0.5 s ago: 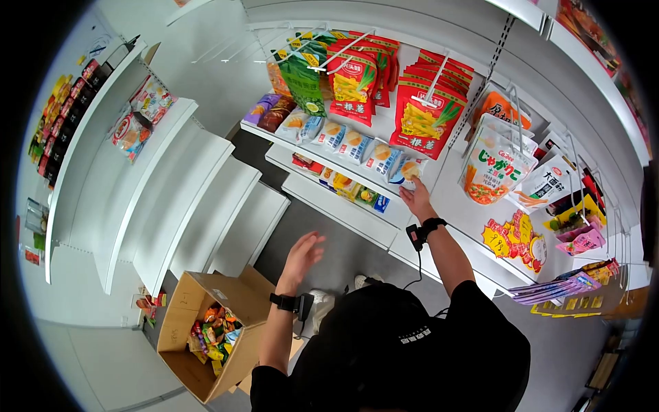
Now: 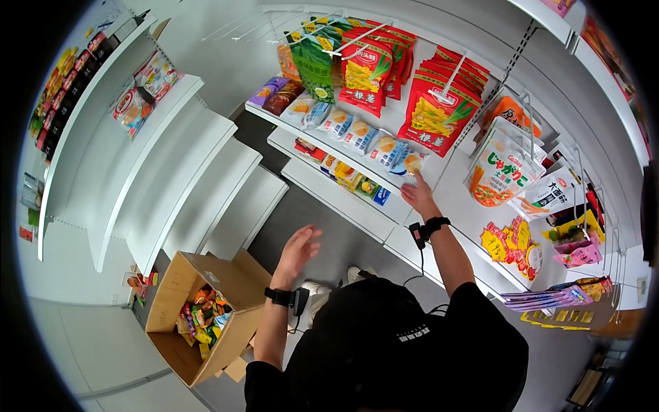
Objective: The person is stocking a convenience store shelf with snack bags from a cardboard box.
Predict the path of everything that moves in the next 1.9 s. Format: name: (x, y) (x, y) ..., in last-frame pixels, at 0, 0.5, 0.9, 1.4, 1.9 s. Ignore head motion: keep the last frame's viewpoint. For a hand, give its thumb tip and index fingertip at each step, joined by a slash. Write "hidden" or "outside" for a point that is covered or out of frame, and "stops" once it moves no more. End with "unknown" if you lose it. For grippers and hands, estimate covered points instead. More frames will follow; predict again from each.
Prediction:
left hand: (307, 231)/(314, 227) (294, 236)/(302, 233) (252, 264)/(258, 261) (215, 301)/(221, 297) (200, 319)/(204, 315)
right hand: (415, 172)/(412, 178) (425, 196)/(418, 198) (396, 197)/(392, 196) (313, 191)/(310, 191) (241, 212)/(240, 214)

